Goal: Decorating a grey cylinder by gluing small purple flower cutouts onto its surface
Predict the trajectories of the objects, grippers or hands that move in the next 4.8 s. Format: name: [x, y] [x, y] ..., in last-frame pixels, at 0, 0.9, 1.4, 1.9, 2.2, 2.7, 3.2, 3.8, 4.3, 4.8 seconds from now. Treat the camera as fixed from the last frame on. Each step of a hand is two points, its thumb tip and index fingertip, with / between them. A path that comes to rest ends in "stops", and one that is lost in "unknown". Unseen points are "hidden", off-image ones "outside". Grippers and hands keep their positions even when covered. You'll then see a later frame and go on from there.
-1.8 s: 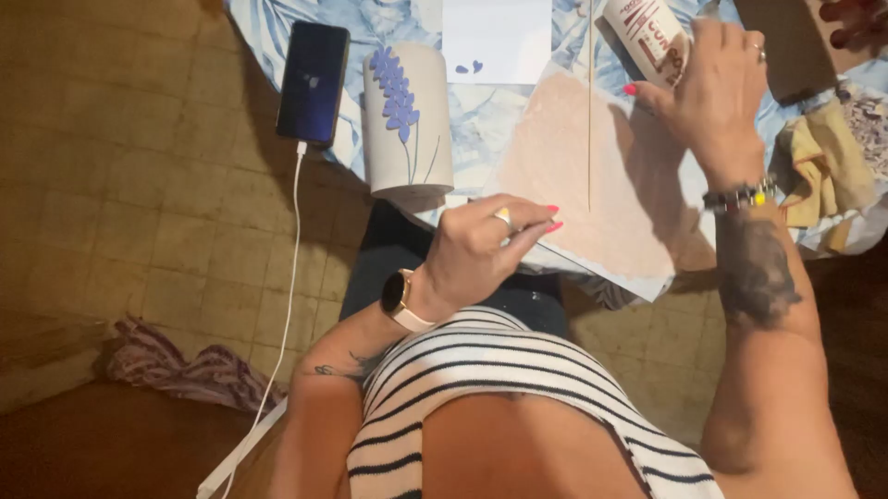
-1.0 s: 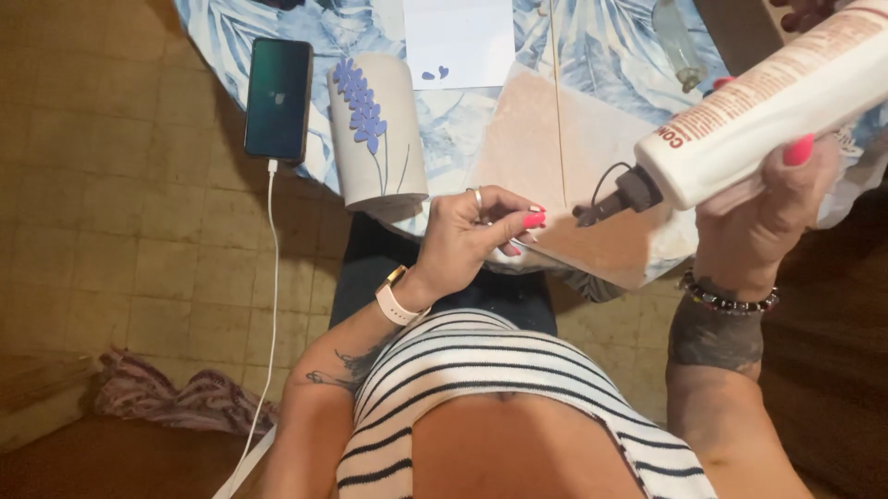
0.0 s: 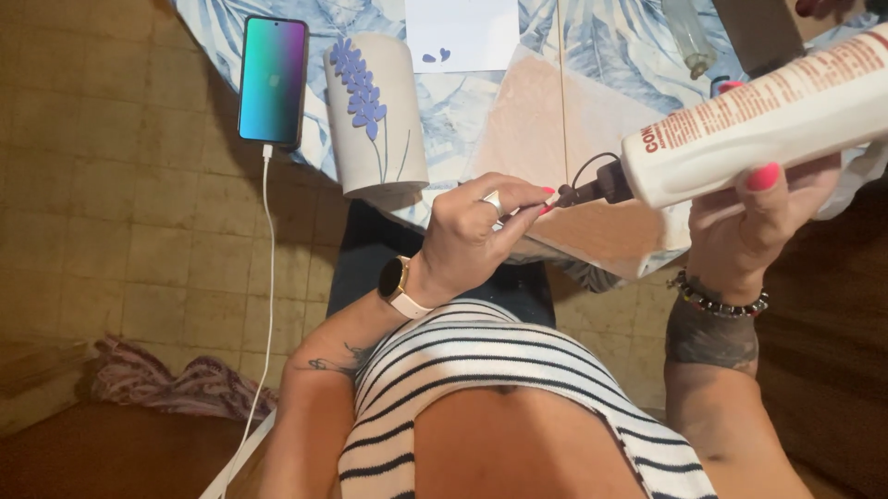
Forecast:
white glue bottle with black nozzle: [763, 125] [764, 145] [768, 149] [769, 153] [769, 153] [770, 159] [740, 51] [644, 9] stops
small purple petal cutout: [552, 200] [553, 208] [554, 209] [554, 209] [554, 209] [552, 208] [553, 224] [498, 187] [487, 197] [487, 198]
left hand: [540, 204]/[543, 194] [546, 212]/[544, 201] [549, 212]/[543, 206] [551, 212]/[544, 205] [549, 212]/[544, 205] [550, 214]/[540, 208] [554, 233]/[545, 221] [489, 195]/[480, 196] [481, 194]/[479, 202] [481, 195]/[479, 202]
right hand: [759, 172]/[817, 99] [753, 191]/[845, 123] [757, 194]/[857, 143] [760, 197]/[849, 143] [759, 198]/[839, 143] [759, 203]/[837, 154] [749, 45]/[803, 4] [559, 172]/[561, 173] [486, 196]/[494, 195] [488, 191]/[496, 193]

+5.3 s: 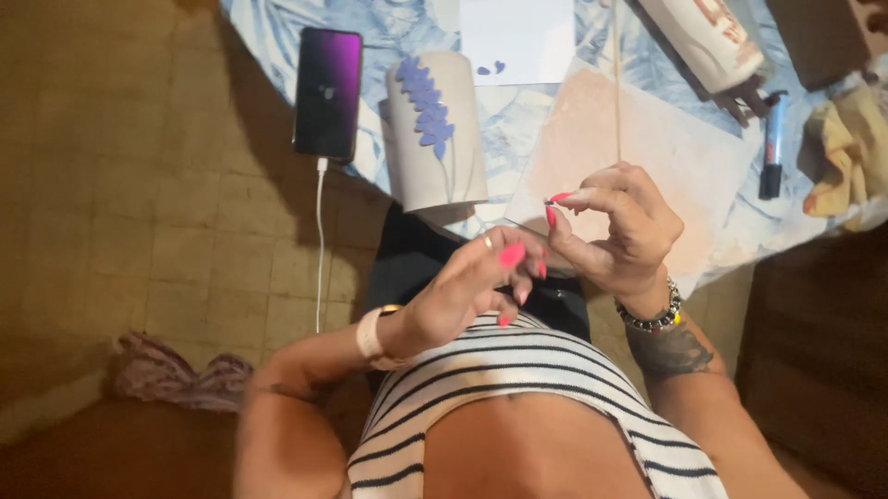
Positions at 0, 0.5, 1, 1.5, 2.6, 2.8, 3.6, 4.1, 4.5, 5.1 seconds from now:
small purple petal cutout: [549, 202] [435, 159] [423, 147] [425, 143] [434, 146] stops
left hand: [512, 247]/[541, 252] [402, 196]/[403, 164] [400, 192]/[399, 149] [401, 189]/[403, 145] [402, 181]/[410, 142] [402, 181]/[410, 143] [398, 179]/[409, 139] [394, 177]/[406, 140] [393, 174]/[406, 138] [404, 180]/[417, 147]
right hand: [551, 201]/[567, 199] [425, 160]/[442, 151] [415, 149]/[430, 144] [423, 145]/[429, 137] [432, 146]/[441, 140] [431, 154]/[437, 147] [435, 159]/[432, 157] [434, 156]/[431, 154] [432, 161]/[431, 156] [441, 163]/[440, 157]

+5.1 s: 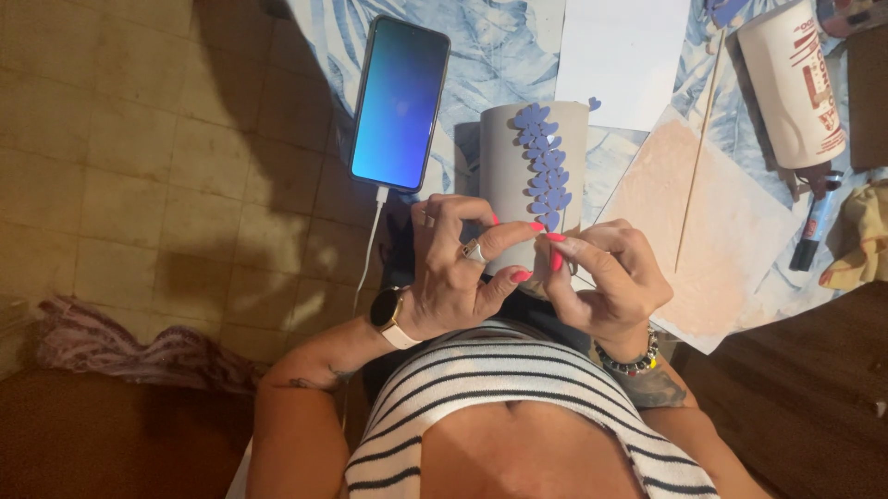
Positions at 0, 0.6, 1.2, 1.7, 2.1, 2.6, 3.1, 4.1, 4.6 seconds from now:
small purple petal cutout: [592, 101] [592, 101] [592, 101] [592, 101] [592, 101] [596, 103] [591, 105] outside [873, 377]
left hand: [525, 276]/[534, 230] [526, 275]/[535, 228] [521, 276]/[535, 229] [511, 294]/[530, 238] [511, 307]/[523, 243] [525, 292]/[528, 227] [539, 314]/[539, 242] [844, 395]/[854, 367] [829, 379]/[835, 351]
right hand: [553, 247]/[555, 242] [567, 243]/[565, 238] [555, 235]/[551, 229] [667, 171]/[666, 158] [639, 100]/[639, 98] [593, 102]/[607, 94] [600, 103]/[603, 100] [863, 386]/outside [829, 349]/outside

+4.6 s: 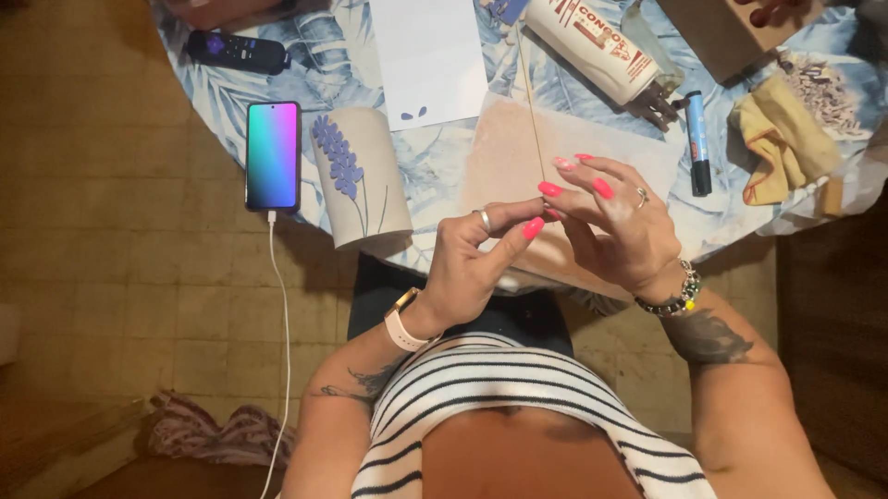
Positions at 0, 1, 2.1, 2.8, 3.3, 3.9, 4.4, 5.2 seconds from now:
white glue bottle with black nozzle: [592, 46] [582, 35] [743, 157] [723, 176] [717, 180] [714, 185] [715, 191] [583, 49]
small purple petal cutout: [545, 204] [504, 233] [492, 241] [491, 239] [491, 241] [490, 240] [491, 241] [473, 236]
left hand: [540, 225]/[551, 203] [501, 237]/[497, 232] [494, 238]/[487, 234] [489, 239]/[486, 236] [489, 240]/[486, 238] [488, 239]/[482, 239] [488, 240]/[485, 237] [465, 243]/[471, 238]
right hand: [550, 204]/[593, 176] [607, 76]/[632, 52] [685, 211]/[775, 113] [672, 222]/[757, 124] [671, 224]/[748, 129] [665, 227]/[735, 135] [673, 235]/[737, 145] [571, 89]/[619, 63]

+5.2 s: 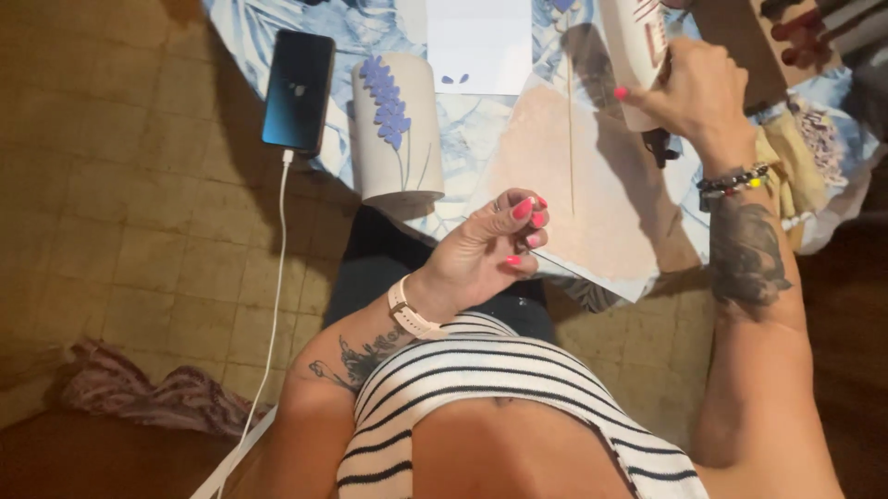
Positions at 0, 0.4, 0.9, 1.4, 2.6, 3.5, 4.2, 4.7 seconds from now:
white glue bottle with black nozzle: [640, 49] [621, 60] stops
small purple petal cutout: [536, 204] [502, 177] [498, 185] [505, 185] [514, 172] [491, 165] [411, 126] [398, 116]
left hand: [525, 209]/[529, 206] [496, 178]/[512, 179] [493, 188]/[495, 191] [496, 185]/[507, 187] [469, 182]/[520, 172] [450, 180]/[498, 159] [365, 177]/[384, 164] [361, 175]/[378, 176]
right hand: [619, 85]/[668, 70] [556, 191]/[572, 185] [513, 187]/[511, 193] [517, 180]/[516, 185] [523, 172]/[528, 172] [494, 169]/[509, 166] [406, 128]/[422, 121] [397, 119]/[406, 115]

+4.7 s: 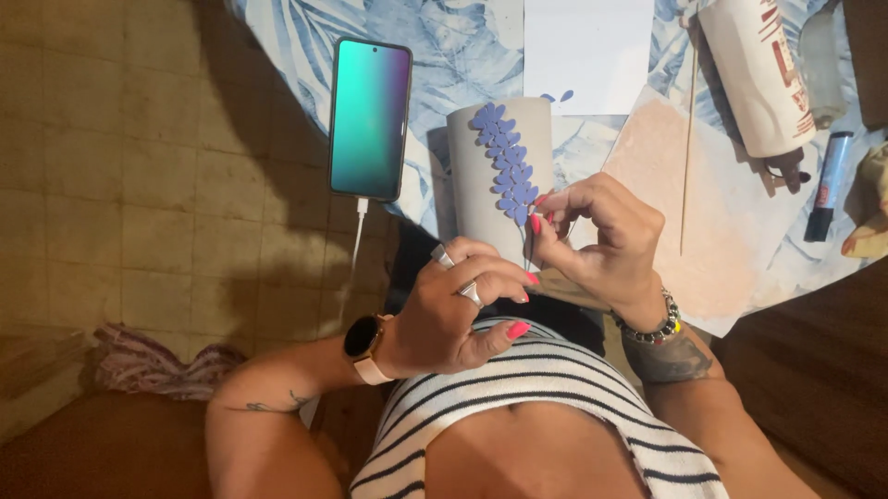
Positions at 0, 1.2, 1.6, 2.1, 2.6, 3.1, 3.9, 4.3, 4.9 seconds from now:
small purple petal cutout: [566, 96] [566, 96] [566, 96] [566, 96] [566, 96] [566, 96] [566, 96] [566, 96] [632, 131]
left hand: [526, 328]/[523, 300] [524, 314]/[526, 298] [523, 312]/[522, 298] [521, 310]/[525, 296] [521, 307]/[523, 297] [521, 306]/[523, 296] [520, 317]/[528, 303] [599, 394]/[591, 366] [713, 416]/[707, 387]
right hand: [530, 210]/[543, 207] [538, 211]/[549, 203] [538, 214]/[545, 211] [537, 209]/[543, 209] [532, 212]/[545, 204] [542, 217]/[544, 217] [620, 215]/[617, 200] [629, 125]/[623, 110] [643, 143]/[663, 145]

